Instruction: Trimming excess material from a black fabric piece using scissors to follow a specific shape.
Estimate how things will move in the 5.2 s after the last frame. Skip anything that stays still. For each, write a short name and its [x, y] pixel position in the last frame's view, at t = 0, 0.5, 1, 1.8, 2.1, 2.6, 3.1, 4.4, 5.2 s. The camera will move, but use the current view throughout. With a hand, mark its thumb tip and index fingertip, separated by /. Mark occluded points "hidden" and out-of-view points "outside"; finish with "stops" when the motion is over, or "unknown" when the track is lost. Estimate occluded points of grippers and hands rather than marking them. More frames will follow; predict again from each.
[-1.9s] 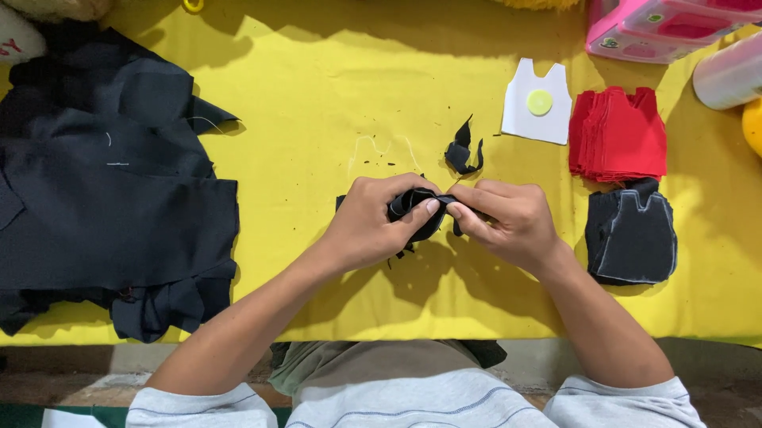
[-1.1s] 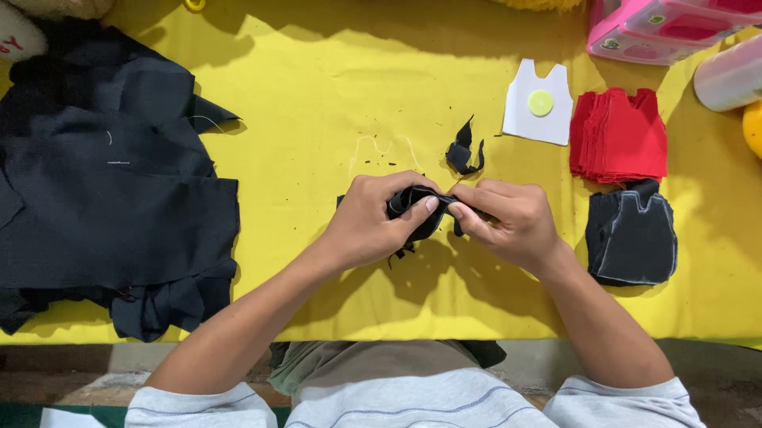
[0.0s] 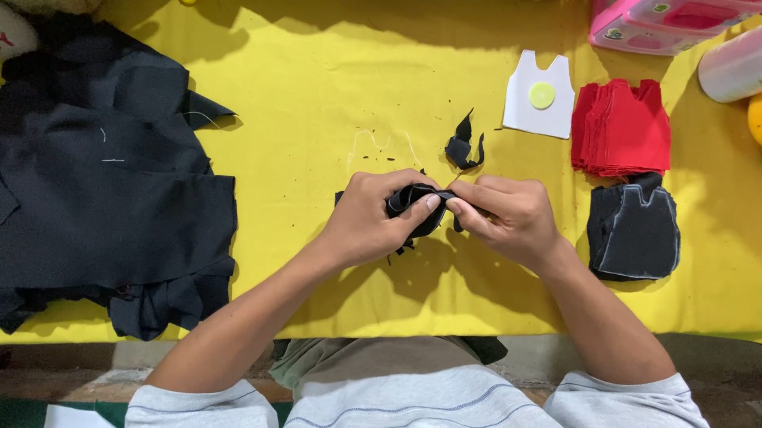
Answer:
small thread snip scissors: [467, 204] [467, 205] [466, 205] [467, 204] [467, 204] [468, 203] [471, 202] [472, 202] [488, 192]
left hand: [431, 198]/[444, 196] [431, 198]/[442, 198] [431, 200]/[441, 202] [432, 200]/[445, 199] [429, 200]/[444, 195] [432, 196]/[445, 193] [425, 198]/[443, 192] [430, 195]/[435, 185] [423, 182]/[428, 176]
right hand: [457, 199]/[442, 184] [456, 199]/[441, 187] [455, 200]/[440, 188] [454, 200]/[440, 187] [454, 200]/[441, 188] [456, 197]/[444, 181] [456, 199]/[445, 183] [456, 201]/[444, 184] [468, 188]/[460, 171]

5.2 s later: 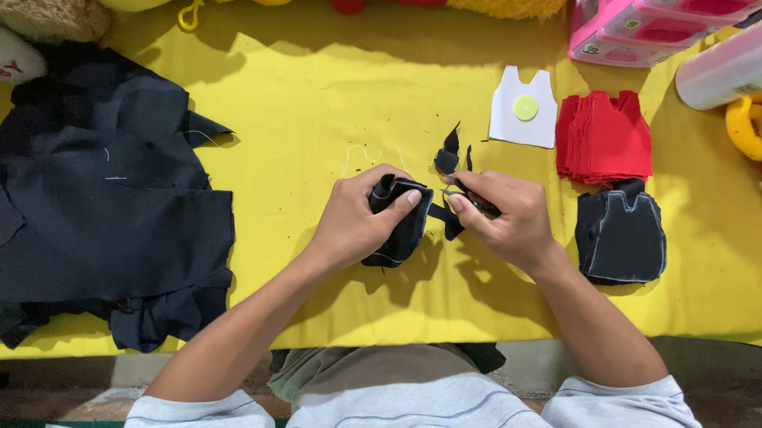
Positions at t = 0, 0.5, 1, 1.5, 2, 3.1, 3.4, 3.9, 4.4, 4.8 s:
small thread snip scissors: [474, 201] [463, 212] [458, 217] [458, 217] [457, 215] [455, 218] [456, 217] [464, 217] [469, 217] [472, 217]
left hand: [412, 193]/[416, 187] [416, 201]/[421, 194] [416, 204]/[424, 197] [417, 205]/[424, 199] [415, 204]/[424, 196] [415, 202]/[423, 194] [416, 202]/[424, 194] [420, 211]/[429, 203] stops
right hand: [455, 198]/[447, 181] [444, 212]/[437, 190] [441, 216]/[431, 196] [441, 216]/[430, 195] [440, 216]/[431, 194] [441, 221]/[432, 198] [442, 219]/[432, 196] [437, 220]/[429, 191] [448, 214]/[440, 210] [451, 211]/[441, 211]

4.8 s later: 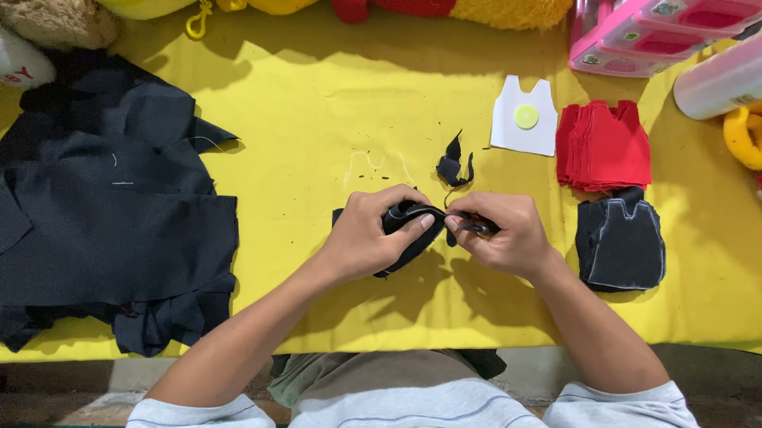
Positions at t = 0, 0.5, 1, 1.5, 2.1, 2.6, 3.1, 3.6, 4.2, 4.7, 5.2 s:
black fabric piece with chalk outline: [408, 235] [405, 229] [413, 227] [411, 226] [405, 223] [403, 223] [405, 220] [406, 221] stops
small thread snip scissors: [474, 224] [478, 222] [481, 217] [483, 210] [477, 211] [470, 213] [474, 209] [470, 214] stops
left hand: [426, 219]/[434, 209] [428, 221]/[425, 208] [422, 212]/[405, 208] [430, 222]/[438, 205] [422, 201]/[427, 189] [424, 200]/[434, 189] [424, 201]/[435, 190] [426, 204]/[438, 198] stops
right hand: [453, 217]/[444, 217] [458, 216]/[451, 216] [457, 208]/[453, 209] [456, 205]/[453, 206] [465, 218]/[462, 191] [455, 222]/[452, 195] [456, 212]/[445, 191] [452, 216]/[439, 198] stops

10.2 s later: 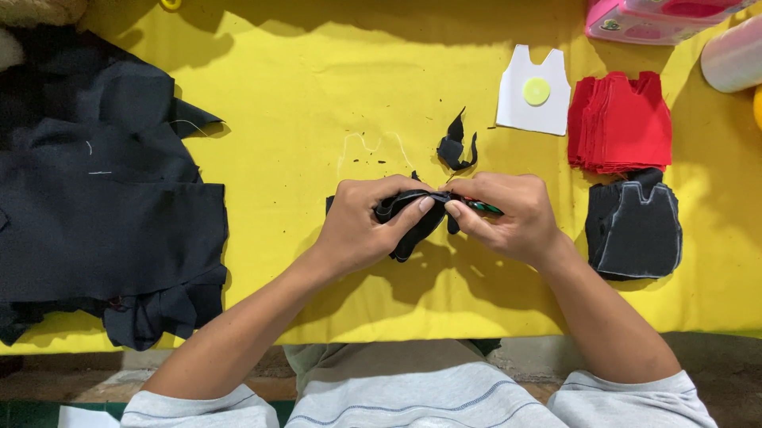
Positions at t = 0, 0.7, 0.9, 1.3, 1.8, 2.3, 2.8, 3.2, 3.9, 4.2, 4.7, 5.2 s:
left hand: [427, 198]/[440, 193] [430, 200]/[441, 199] [430, 201]/[442, 198] [426, 199]/[440, 194] [426, 203]/[441, 196] [422, 201]/[439, 191] [421, 194]/[436, 190] [410, 182]/[422, 182] [421, 191]/[434, 189] stops

